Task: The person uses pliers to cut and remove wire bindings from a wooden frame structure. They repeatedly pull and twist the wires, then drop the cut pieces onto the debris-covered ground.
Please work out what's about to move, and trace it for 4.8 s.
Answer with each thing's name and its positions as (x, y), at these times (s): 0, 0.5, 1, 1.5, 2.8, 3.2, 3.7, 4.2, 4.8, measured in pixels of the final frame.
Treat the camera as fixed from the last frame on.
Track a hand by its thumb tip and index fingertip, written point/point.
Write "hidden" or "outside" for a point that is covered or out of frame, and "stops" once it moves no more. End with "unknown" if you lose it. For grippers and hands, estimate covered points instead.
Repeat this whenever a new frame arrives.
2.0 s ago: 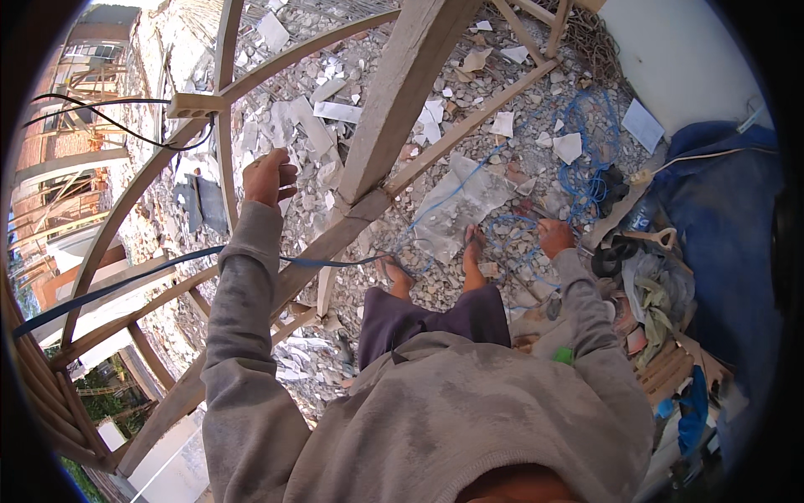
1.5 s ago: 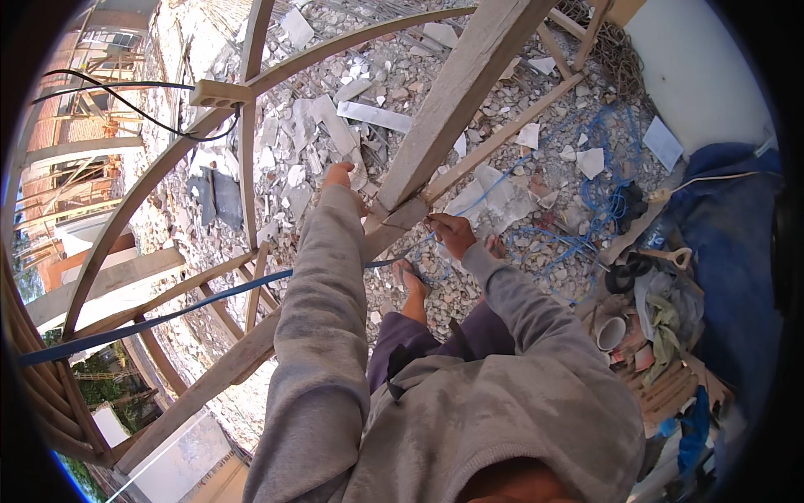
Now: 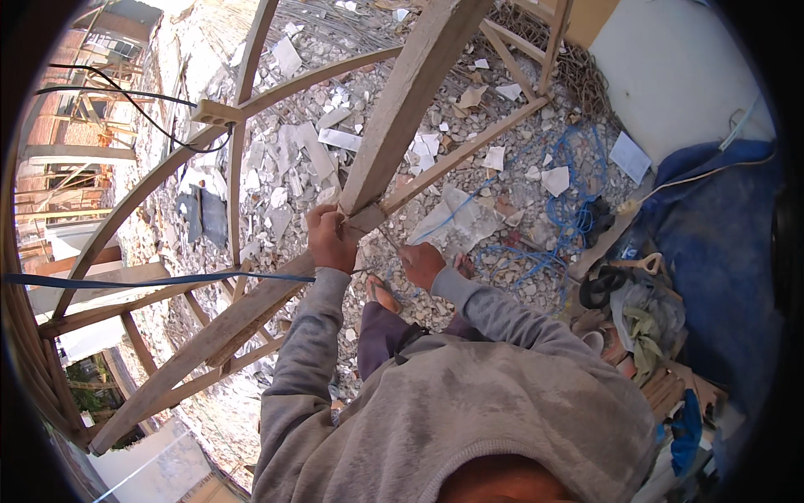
metal binding wire: (374, 230) (383, 234) (385, 239) (383, 243) (361, 257) (370, 223) (373, 216) (366, 213) (366, 234)
left hand: (342, 225)/(341, 214) (350, 240)/(357, 218) (342, 226)/(348, 220) (354, 230)/(357, 217) (361, 237)/(363, 233) (353, 228)/(362, 226) (350, 227)/(355, 217) (346, 220)/(354, 211) (368, 200)/(370, 199)
right hand: (404, 258)/(401, 257) (414, 264)/(414, 262) (415, 275)/(417, 275) (410, 278)/(414, 279) (360, 247)/(363, 253) (372, 219)/(378, 220) (346, 225)/(357, 217) (350, 219)/(356, 212) (357, 233)/(363, 230)

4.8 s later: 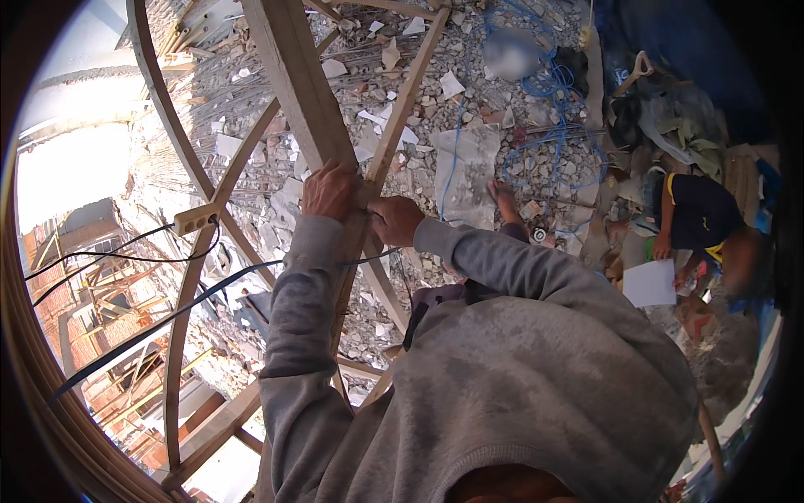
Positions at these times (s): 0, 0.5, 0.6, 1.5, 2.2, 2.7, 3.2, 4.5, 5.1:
long-handled metal pliers: hidden hidden hidden hidden hidden hidden hidden (464, 423) (454, 462)
metal binding wire: (363, 209) (370, 213) (354, 210) (365, 175) hidden hidden hidden hidden hidden
left hand: (352, 185)/(354, 184) (352, 185)/(349, 174) (366, 226)/(357, 210) (473, 361)/(469, 357) (560, 357)/(560, 354) (528, 386)/(530, 381) (506, 432)/(510, 433) (521, 427)/(521, 426) (450, 462)/(447, 454)
right hand: (369, 222)/(374, 216) (370, 208)/(373, 216) (372, 209)/(374, 217) (365, 118)/(372, 128) (405, 220)/(410, 216) (429, 292)/(429, 283) (426, 340)/(424, 332) (467, 424)/(470, 420) (471, 461)/(467, 455)

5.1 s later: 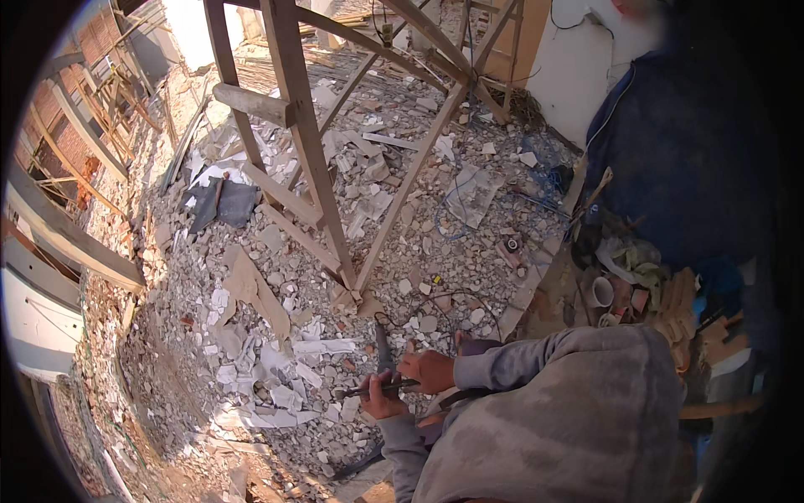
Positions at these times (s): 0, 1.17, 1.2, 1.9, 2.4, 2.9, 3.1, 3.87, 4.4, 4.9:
long-handled metal pliers: (374, 389) (506, 76) (507, 78) (499, 89) (494, 87) (484, 115) (487, 114) (495, 111) (495, 104) (500, 96)
left hand: (372, 378)/(368, 372) (487, 103)/(477, 109) (485, 101)/(475, 107) (484, 104)/(485, 105) (485, 103)/(482, 103) (489, 99)/(481, 105) (489, 92)/(482, 101) (478, 118)/(479, 122) (486, 111)/(481, 115) (495, 93)/(491, 95)
right hand: (410, 390)/(408, 374) (527, 85)/(519, 70) (524, 84)/(516, 70) (524, 93)/(510, 82) (517, 87)/(506, 80) (498, 114)/(497, 114) (504, 114)/(500, 111) (518, 110)/(517, 107) (516, 103)/(512, 100) (527, 103)/(523, 99)

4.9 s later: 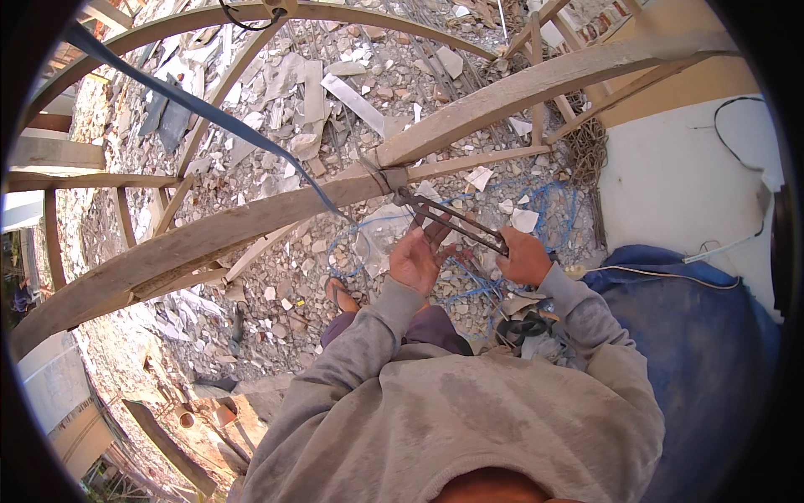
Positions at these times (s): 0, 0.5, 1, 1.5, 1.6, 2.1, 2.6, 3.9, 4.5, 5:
long-handled metal pliers: (450, 219) (445, 240) (456, 218) (452, 230) (448, 237) (444, 238) (449, 231) (448, 238) (448, 227) (446, 237)
left hand: (417, 233)/(430, 211) (444, 225)/(437, 205) (402, 254)/(401, 241) (414, 281)/(435, 254) (401, 283)/(423, 251) (408, 223)/(421, 195) (386, 243)/(399, 218) (431, 240)/(444, 211) (473, 217)/(474, 223) (366, 269)/(385, 248)
right hand: (495, 260)/(500, 242) (475, 311)/(476, 274) (507, 257)/(515, 241) (481, 278)/(493, 285) (477, 284)/(485, 292) (483, 303)/(474, 289) (480, 279)/(488, 287) (488, 290)/(480, 281) (495, 283)/(500, 263) (484, 300)/(479, 303)

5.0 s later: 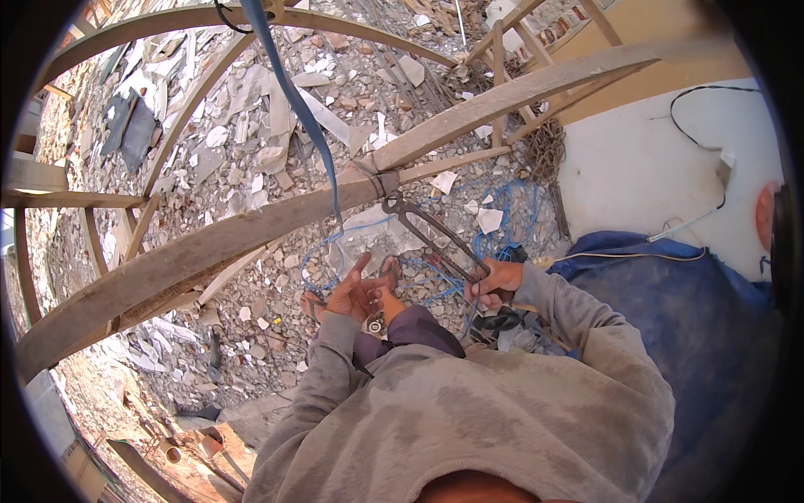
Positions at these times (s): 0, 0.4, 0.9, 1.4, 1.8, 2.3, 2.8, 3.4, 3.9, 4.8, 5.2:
long-handled metal pliers: (435, 236) (443, 232) (423, 237) (426, 233) (419, 244) (425, 214) (416, 242) (426, 247) (422, 246) (424, 247) (427, 234)
left hand: (362, 274)/(372, 253) (444, 212)/(448, 201) (422, 246)/(429, 229) (440, 215)/(445, 220) (389, 257)/(389, 235) (424, 197)/(424, 192) (405, 212)/(408, 212) (425, 218)/(430, 205) (393, 237)/(391, 228) (443, 238)/(444, 237) (446, 243)/(440, 224)
right hand: (478, 291)/(472, 296) (485, 275)/(488, 245) (461, 281)/(464, 293) (480, 272)/(488, 262) (457, 302)/(460, 314) (474, 240)/(482, 223) (443, 298)/(458, 277) (453, 302)/(453, 289) (457, 300)/(449, 304) (453, 308)/(455, 291) (468, 275)/(477, 271)

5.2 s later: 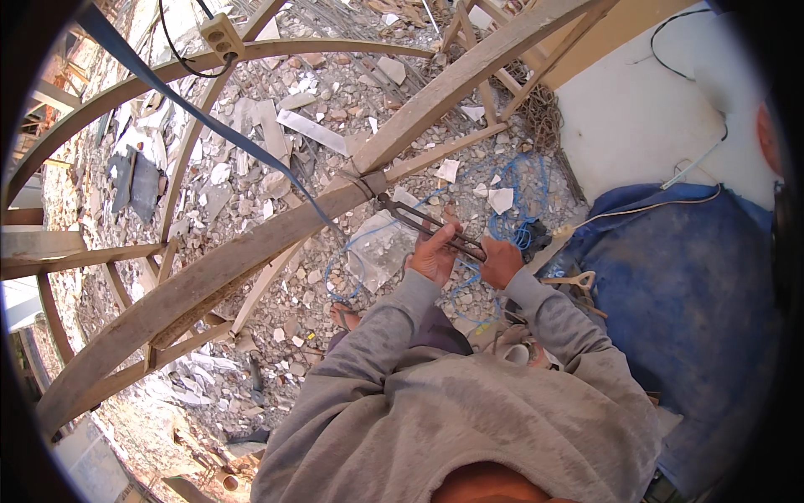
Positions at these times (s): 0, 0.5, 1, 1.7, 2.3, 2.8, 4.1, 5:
long-handled metal pliers: (430, 225) (431, 229) (420, 249) (607, 164) (462, 43) (481, 88) stops
short piece of wire: hidden hidden hidden (354, 252) (245, 314) (291, 330) (455, 272) (429, 266)
left hand: (447, 230)/(440, 212) (431, 208)/(433, 201) (399, 251)/(403, 228) (348, 246)/(366, 236) (251, 313)/(263, 299) (258, 306)/(260, 293) (446, 298)/(445, 273) (395, 278)/(395, 274)
right hand: (479, 258)/(487, 252) (465, 278)/(473, 264) (464, 292)/(458, 309) (609, 186)/(589, 153) (455, 50)/(477, 23) (395, 296)/(382, 288) (477, 272)/(472, 271) (458, 267)/(463, 267)

